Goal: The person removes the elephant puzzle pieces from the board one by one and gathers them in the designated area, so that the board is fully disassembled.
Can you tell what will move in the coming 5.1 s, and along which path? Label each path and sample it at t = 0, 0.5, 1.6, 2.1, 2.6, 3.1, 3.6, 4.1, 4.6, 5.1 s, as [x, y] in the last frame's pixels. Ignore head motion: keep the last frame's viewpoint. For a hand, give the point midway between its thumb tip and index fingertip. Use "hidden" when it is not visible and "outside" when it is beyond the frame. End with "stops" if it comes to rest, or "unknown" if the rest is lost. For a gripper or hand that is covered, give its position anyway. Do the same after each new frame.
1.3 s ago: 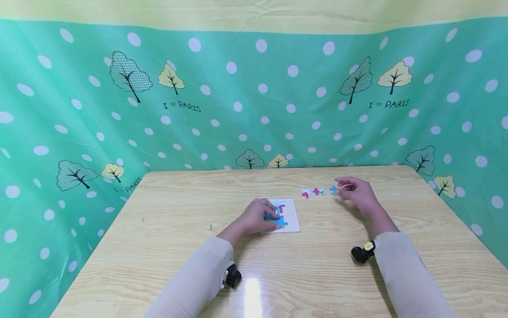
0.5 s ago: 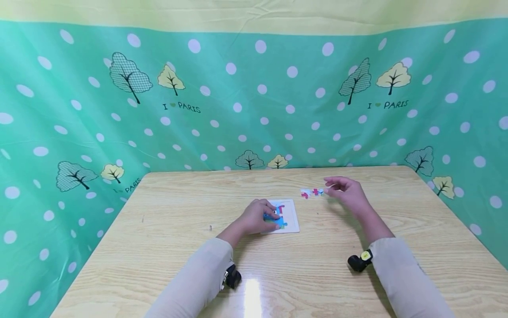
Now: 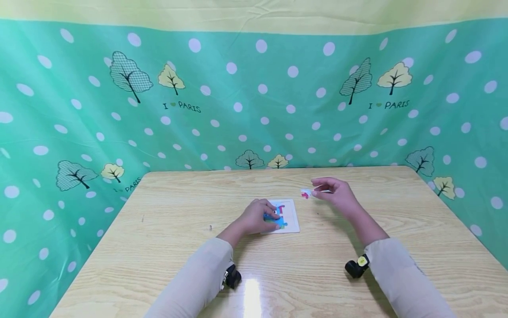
left hand: [277, 225] [277, 225] [277, 224] [277, 224] [276, 221] [269, 215] stops
right hand: [311, 188] [302, 188] [281, 202] [281, 207] stops

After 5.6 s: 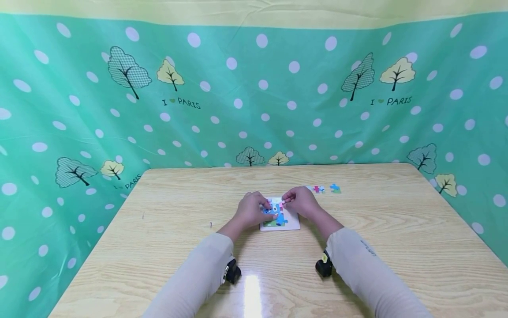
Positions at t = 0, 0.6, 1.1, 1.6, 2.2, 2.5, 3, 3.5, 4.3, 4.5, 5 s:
white puzzle piece with pink and blue tabs: [279, 201] [278, 202] [277, 202] [277, 200] [279, 201] [279, 201] [283, 200] [290, 200] [303, 201] [306, 201] [310, 199]
right hand: [282, 204] [281, 204] [280, 203] [281, 202] [282, 203] [282, 202] [287, 200] [294, 201] [308, 202] [310, 202] [315, 200]

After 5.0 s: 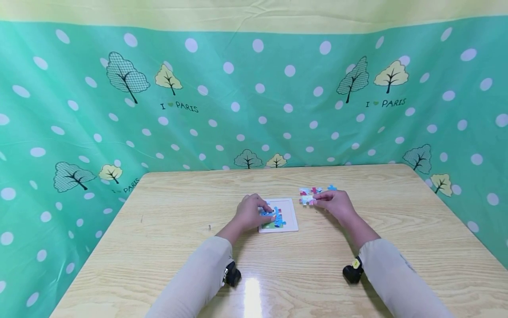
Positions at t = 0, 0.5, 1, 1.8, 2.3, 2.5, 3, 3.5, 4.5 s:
right hand: [312, 201] [312, 202] [312, 202] [312, 194] [304, 194] [300, 195] [289, 198] [279, 207] [274, 214]

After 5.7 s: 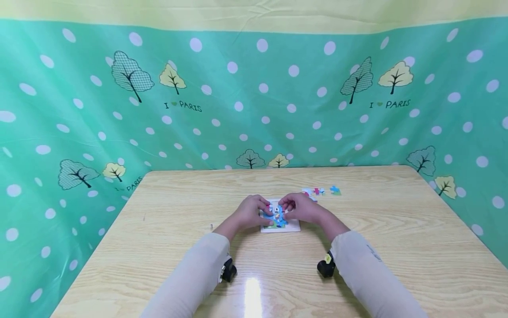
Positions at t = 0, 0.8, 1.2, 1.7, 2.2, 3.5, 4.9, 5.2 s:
blue puzzle piece with elephant eye: [279, 211] [289, 210] [293, 209] [302, 208] [311, 204] [324, 201] stops
right hand: [278, 213] [289, 211] [293, 211] [301, 208] [310, 206] [326, 203] [325, 200] [322, 199]

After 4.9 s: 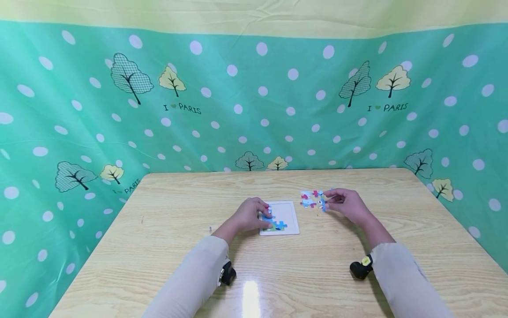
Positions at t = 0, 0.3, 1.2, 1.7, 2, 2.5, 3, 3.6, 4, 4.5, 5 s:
right hand: [324, 202] [321, 201] [301, 204] [291, 210] [285, 212] [278, 221] [279, 226] [280, 227] [280, 227] [280, 224] [287, 219]

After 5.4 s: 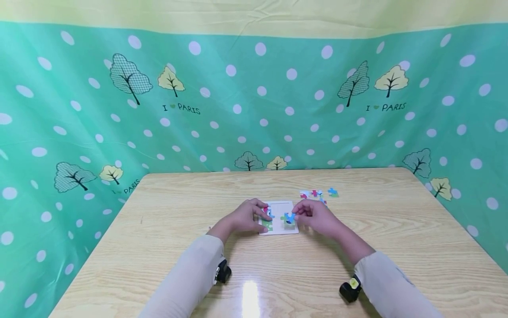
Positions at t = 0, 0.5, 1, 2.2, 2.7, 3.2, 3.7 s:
blue and green puzzle piece: [289, 219] [298, 217] [308, 213] [328, 207] [334, 204] [338, 203] [340, 203]
right hand: [292, 217] [302, 216] [311, 212] [330, 205] [337, 202] [341, 201] [341, 205]

